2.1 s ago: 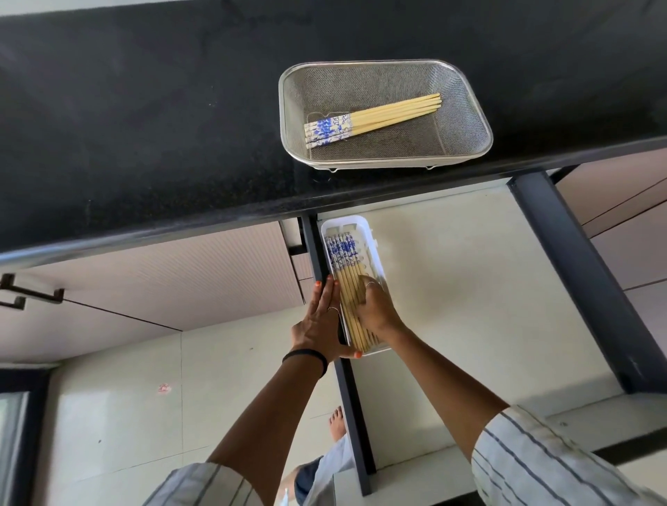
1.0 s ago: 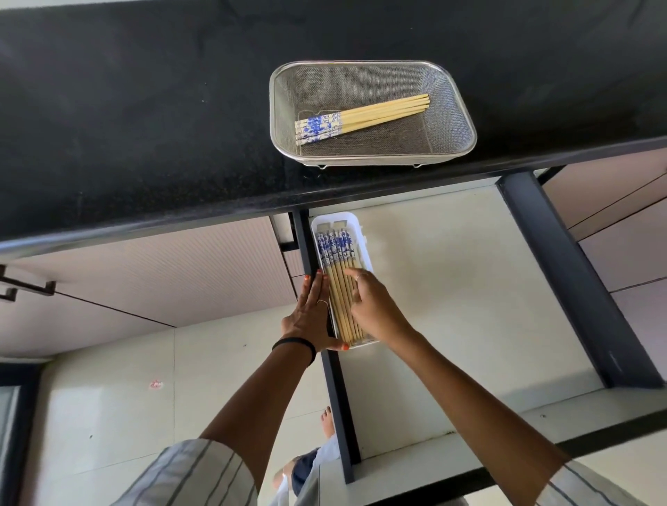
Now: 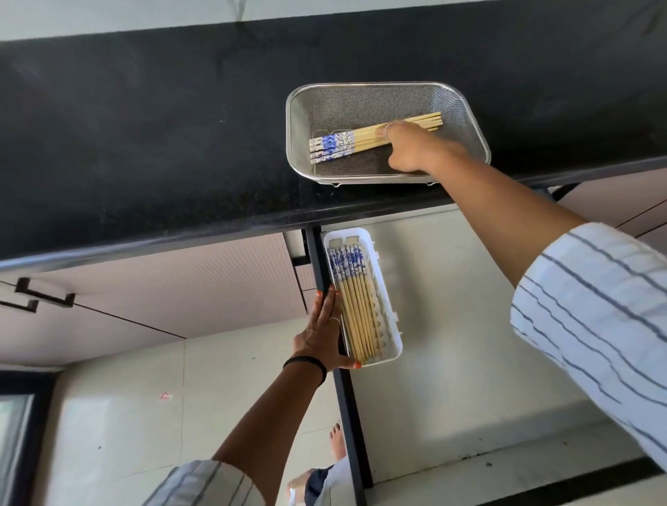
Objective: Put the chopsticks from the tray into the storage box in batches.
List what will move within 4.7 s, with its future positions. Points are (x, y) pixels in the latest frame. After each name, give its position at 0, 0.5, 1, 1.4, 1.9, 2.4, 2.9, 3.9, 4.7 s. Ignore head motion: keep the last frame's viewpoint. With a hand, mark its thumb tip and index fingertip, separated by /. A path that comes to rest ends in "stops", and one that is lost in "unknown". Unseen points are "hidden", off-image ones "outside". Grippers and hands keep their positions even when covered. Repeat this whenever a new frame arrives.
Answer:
bunch of wooden chopsticks with blue patterned tops: (375, 141) (375, 149) (358, 125) (392, 305) (369, 302) (361, 300) (360, 299) hidden hidden
right hand: (399, 156)/(380, 132) (388, 149)/(379, 155) (399, 141)/(368, 149) (391, 307)/(386, 313) (378, 296)/(369, 291) (369, 287)/(367, 278) (371, 295)/(367, 283) (363, 335)/(364, 319) (356, 338)/(353, 307)

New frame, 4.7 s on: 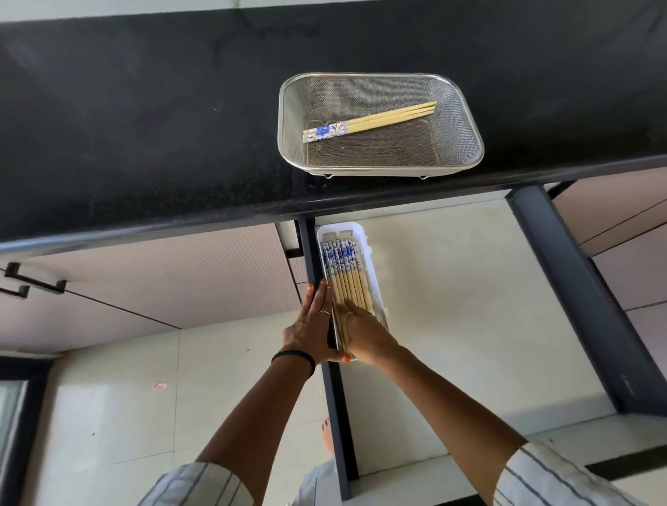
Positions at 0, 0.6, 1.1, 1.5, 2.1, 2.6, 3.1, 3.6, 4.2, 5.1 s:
small bunch of wooden chopsticks with blue patterned tops: (370, 122) (370, 122) (370, 122) (370, 122) (369, 122) (372, 142) (373, 119) (406, 244) (370, 286) (359, 288)
left hand: (349, 358)/(326, 283) (350, 356)/(326, 279) (349, 355)/(326, 278) (346, 351)/(323, 274) (345, 345)/(324, 271) (346, 344)/(324, 270) (346, 343)/(324, 269) (345, 344)/(324, 269) (347, 348)/(324, 273) (348, 353)/(325, 278)
right hand: (346, 330)/(344, 300) (355, 326)/(347, 298) (355, 334)/(343, 307) (368, 217)/(344, 201) (382, 135)/(366, 118) (385, 138)/(372, 139) (383, 128)/(376, 129) (402, 247)/(401, 259) (367, 275)/(364, 282) (367, 288)/(364, 280)

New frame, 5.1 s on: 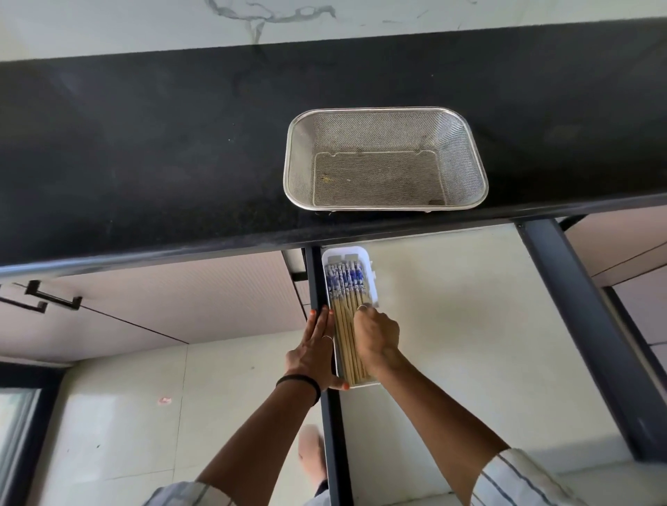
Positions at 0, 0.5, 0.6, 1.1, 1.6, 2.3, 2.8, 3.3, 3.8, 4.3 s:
right hand: (369, 317)/(367, 309) (354, 347)/(370, 323) (358, 343)/(371, 321) (352, 363)/(364, 324) (346, 366)/(365, 321) (345, 365)/(345, 334) (342, 375)/(348, 327) (342, 363)/(351, 318) (339, 356)/(352, 314) (341, 371)/(357, 325)

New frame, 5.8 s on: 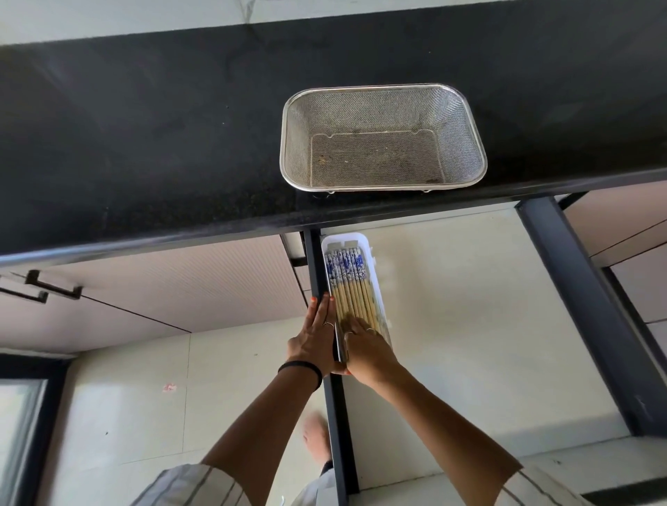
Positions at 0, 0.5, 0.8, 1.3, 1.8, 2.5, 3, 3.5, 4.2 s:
right hand: (335, 361)/(341, 313) (337, 353)/(353, 309) (335, 360)/(339, 323) (338, 359)/(355, 315) (348, 352)/(365, 317) (332, 359)/(341, 326) (337, 357)/(348, 321) (333, 358)/(344, 311) (338, 356)/(335, 312)

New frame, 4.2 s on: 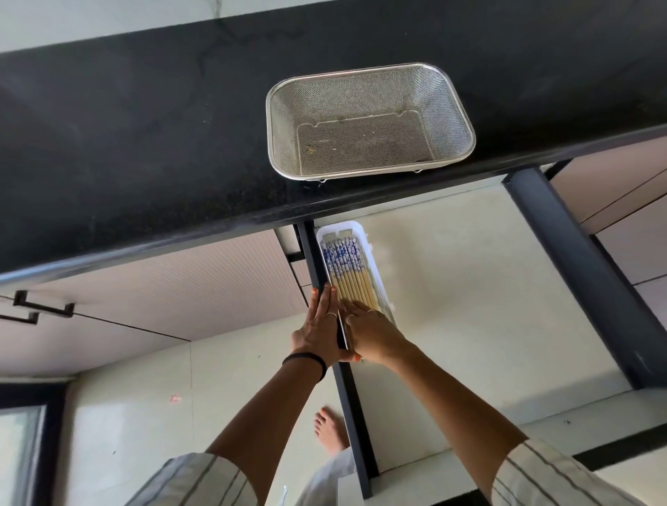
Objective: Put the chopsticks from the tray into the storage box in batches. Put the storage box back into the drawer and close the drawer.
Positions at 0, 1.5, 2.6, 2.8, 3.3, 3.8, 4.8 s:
white plastic storage box: (356, 289) (356, 289) (347, 253) (347, 244) (344, 229) (344, 229) hidden
kitchen drawer with black handle: (475, 318) (475, 318) (475, 318) (475, 318) (568, 289) outside (477, 181)
left hand: (358, 354)/(330, 283) (358, 353)/(331, 282) (347, 330)/(332, 278) (346, 329)/(335, 281) (402, 303)/(377, 273) (442, 319)/(407, 277) (353, 257)/(322, 225)
right hand: (344, 345)/(337, 302) (343, 342)/(345, 297) (357, 316)/(357, 313) (357, 307)/(346, 291) (407, 297)/(393, 284) (470, 325)/(456, 298) (386, 234)/(417, 208)

